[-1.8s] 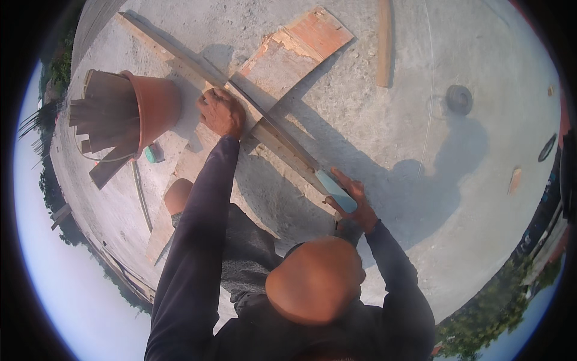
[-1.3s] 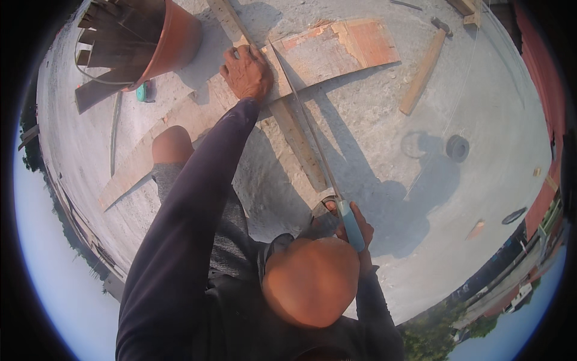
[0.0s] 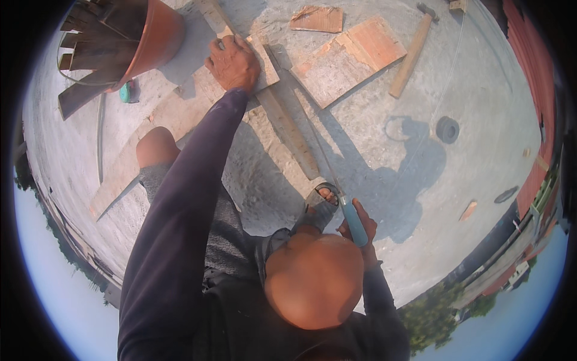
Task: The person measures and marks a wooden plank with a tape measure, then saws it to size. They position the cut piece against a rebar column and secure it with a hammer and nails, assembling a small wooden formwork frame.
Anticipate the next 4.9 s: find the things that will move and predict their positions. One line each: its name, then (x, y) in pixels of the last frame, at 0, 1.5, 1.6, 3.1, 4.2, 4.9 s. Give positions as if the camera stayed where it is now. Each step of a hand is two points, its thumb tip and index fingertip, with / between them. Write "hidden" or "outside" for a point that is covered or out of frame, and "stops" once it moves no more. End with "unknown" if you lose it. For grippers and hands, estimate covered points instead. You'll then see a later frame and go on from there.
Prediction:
hand saw with blue handle: (332, 176) (429, 205) stops
short plywood piece with peeling orange face: (347, 60) (378, 95) (380, 98) (535, 239) hidden hidden
left hand: (240, 38)/(232, 38) (335, 110)/(341, 97) (339, 114)/(345, 101) (368, 257)/(352, 203) unknown
right hand: (329, 216)/(351, 187) (377, 201)/(386, 194) (369, 194)/(377, 188) (460, 281)/(458, 249) unknown

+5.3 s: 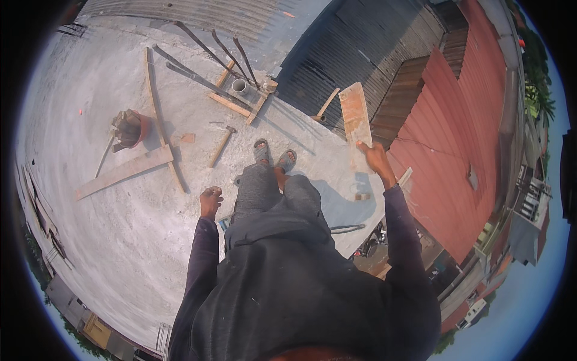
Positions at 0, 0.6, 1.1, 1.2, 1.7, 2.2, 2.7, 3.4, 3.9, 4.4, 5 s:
short plywood piece with peeling orange face: (355, 117) (337, 92) (324, 75) (330, 79) (301, 72) (249, 72) (244, 74) (250, 79) (244, 73) stops
left hand: (219, 189)/(219, 190) (201, 195)/(201, 195) (230, 193)/(230, 196) (238, 187)/(238, 189) (237, 156)/(236, 158) (239, 142)/(237, 143) (233, 140)/(231, 142) (232, 136)/(230, 137) (237, 131)/(235, 132) (232, 129)/(230, 129) (253, 127)/(250, 127)
right hand: (358, 143)/(360, 147) (342, 111)/(349, 115) (333, 92)/(341, 95) (339, 95)/(345, 98) (310, 86)/(316, 87) (256, 79)/(261, 78) (251, 81)/(256, 81) stops

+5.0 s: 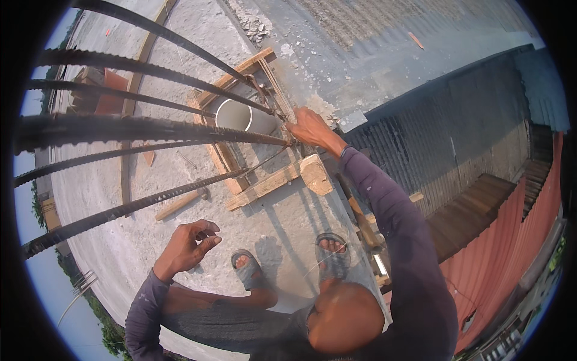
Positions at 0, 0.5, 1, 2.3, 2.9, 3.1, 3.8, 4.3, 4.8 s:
short plywood piece with peeling orange face: (279, 93) (277, 95) (277, 94) (277, 98) (310, 109) (336, 101) (411, 83) (422, 160) (428, 163)
thin white string: hidden hidden hidden hidden (200, 208) (200, 223) (203, 215) (208, 214) (218, 231)
left hand: (217, 243)/(215, 232) (269, 253)/(265, 244) (273, 244)/(269, 234) (179, 184)/(178, 178) (137, 209)/(137, 206) (134, 261)/(136, 258) (150, 266)/(151, 265) (140, 211)/(142, 207) (201, 291)/(203, 292)
right hand: (288, 125)/(297, 121) (285, 128)/(296, 120) (286, 129)/(297, 120) (289, 129)/(300, 125) (311, 113)/(315, 115) (352, 100)/(354, 104) (411, 85)/(409, 92) (429, 155)/(426, 158) (428, 160)/(432, 166)

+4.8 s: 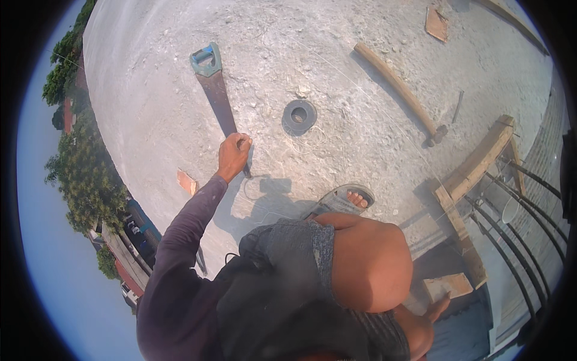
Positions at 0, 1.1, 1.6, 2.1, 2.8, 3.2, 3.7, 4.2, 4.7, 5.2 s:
short plywood piece with peeling orange face: (447, 288) (432, 289) (434, 296) (433, 242) (425, 216) (435, 223) (425, 239) (442, 213) (293, 204) (124, 288)
thin white string: (347, 126) hidden (409, 144) (437, 223) stops
left hand: (250, 140)/(248, 140) (290, 121)/(287, 116) (373, 133)/(373, 129) (422, 235)/(441, 231) (419, 202)/(431, 197) (436, 208)/(444, 211) (440, 225)/(436, 228) (455, 202)/(455, 196) (171, 168)/(265, 118) (91, 284)/(97, 260)
right hand: (451, 290)/(444, 290) (429, 303)/(427, 304) (419, 330)/(421, 320) (424, 270)/(428, 252) (465, 308)/(465, 295) (478, 310)/(476, 296) (482, 300)/(480, 286) (502, 297)/(501, 285) unknown

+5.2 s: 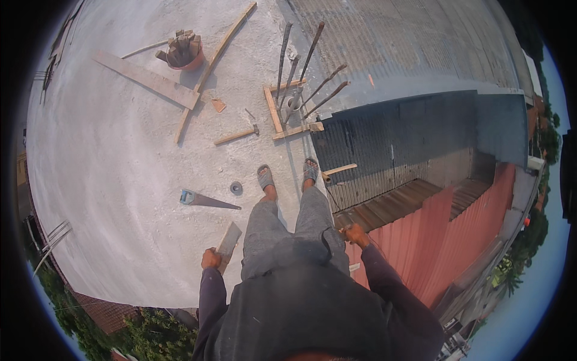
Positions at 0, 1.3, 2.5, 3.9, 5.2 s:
short plywood piece with peeling orange face: (228, 245) (188, 239) (209, 262) (170, 238) (247, 175)
hammer with wooden handle: (236, 136) (236, 136) (236, 136) (238, 137) (263, 186)
left hand: (218, 256)/(216, 250) (186, 250)/(188, 242) (218, 274)/(218, 272) (165, 244)/(166, 244) (239, 173)/(243, 173)
right hand: (343, 231)/(343, 234) (311, 205)/(312, 206) (265, 168)/(269, 170) (238, 132)/(249, 141) (252, 190)/(262, 186)

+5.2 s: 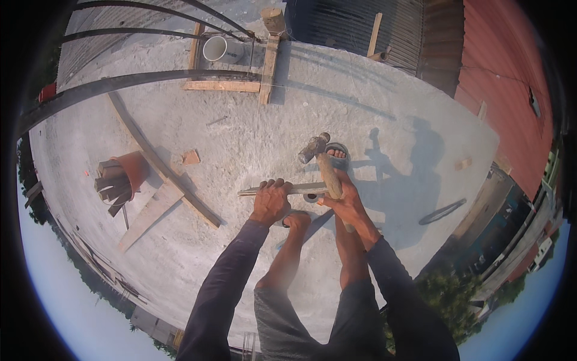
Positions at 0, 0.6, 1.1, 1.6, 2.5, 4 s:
short plywood piece with peeling orange face: (293, 189) (357, 162) (374, 192) (380, 198) (382, 144) outside
hammer with wooden handle: (328, 173) (392, 164) (405, 212) (411, 220) (431, 157) outside
left hand: (282, 196)/(288, 189) (327, 136)/(332, 132) (323, 151)/(324, 144) (317, 153)/(317, 146) (307, 167)/(315, 173) outside/(282, 6)
right hand: (322, 198)/(327, 175) (382, 187)/(391, 169) (392, 216)/(404, 209) (397, 224)/(408, 217) (412, 188)/(428, 167) (418, 8)/outside

